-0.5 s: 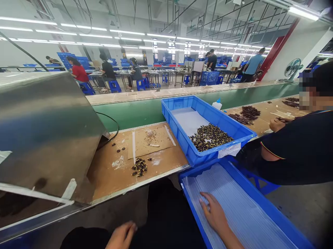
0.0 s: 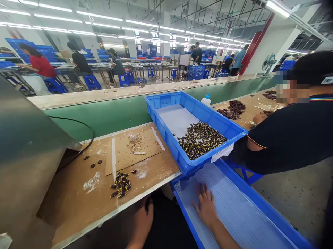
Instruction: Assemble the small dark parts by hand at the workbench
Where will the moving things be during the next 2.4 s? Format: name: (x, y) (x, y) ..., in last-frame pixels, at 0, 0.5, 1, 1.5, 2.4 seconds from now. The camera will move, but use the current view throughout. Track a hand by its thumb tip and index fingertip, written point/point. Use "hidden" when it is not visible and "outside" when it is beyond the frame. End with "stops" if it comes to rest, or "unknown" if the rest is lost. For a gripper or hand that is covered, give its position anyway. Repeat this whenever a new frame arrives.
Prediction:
blue tray with ribbed white liner: (229, 211) (233, 232) (216, 221) (212, 214) (224, 230)
left hand: (152, 202)/(151, 199) (183, 197)/(178, 191) (186, 201)/(183, 195) (180, 190)/(180, 187) (187, 202)/(183, 195)
right hand: (195, 200)/(198, 186) outside outside outside outside

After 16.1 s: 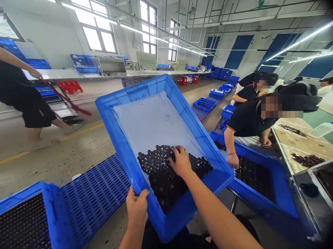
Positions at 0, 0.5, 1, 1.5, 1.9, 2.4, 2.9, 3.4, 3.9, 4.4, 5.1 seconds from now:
blue tray lined with white paper: hidden (163, 148) (168, 149) (171, 148) (167, 149) (168, 148) (167, 144) (166, 145) (164, 141) (165, 140) (163, 129)
pile of small dark discs: (169, 174) (171, 175) (175, 180) (183, 181) (177, 186) (177, 190) (176, 188) (176, 189) (174, 190) (175, 189) (178, 183)
right hand: (171, 159)/(172, 150) (166, 161)/(168, 159) (159, 176)/(160, 171) (152, 172)/(151, 166) (187, 165)/(186, 161) (197, 172)/(195, 170) (203, 173)/(203, 169) (190, 178)/(188, 173) (200, 173)/(199, 172) (191, 185)/(189, 186) (199, 177)/(203, 183)

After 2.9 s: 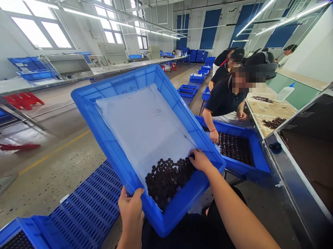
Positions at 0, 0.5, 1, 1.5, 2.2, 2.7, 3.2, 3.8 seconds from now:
blue tray lined with white paper: (148, 140) (148, 141) (144, 139) (145, 137) (140, 127) (144, 129) (149, 129) (152, 125)
pile of small dark discs: (166, 180) (166, 181) (164, 183) (165, 182) (166, 176) (167, 174) (172, 176) (176, 169)
left hand: (143, 188)/(136, 183) (143, 188)/(137, 183) (143, 189)/(136, 184) (144, 186)/(135, 179) (143, 181)/(135, 176) (145, 180)/(137, 176) (148, 176)/(142, 172) (159, 167)/(153, 162)
right hand: (191, 158)/(191, 154) (178, 166)/(177, 162) (187, 159)/(187, 158) (180, 173)/(178, 174) (186, 163)/(192, 167) (170, 174)/(175, 175) (162, 175)/(162, 168) (163, 166)/(168, 162)

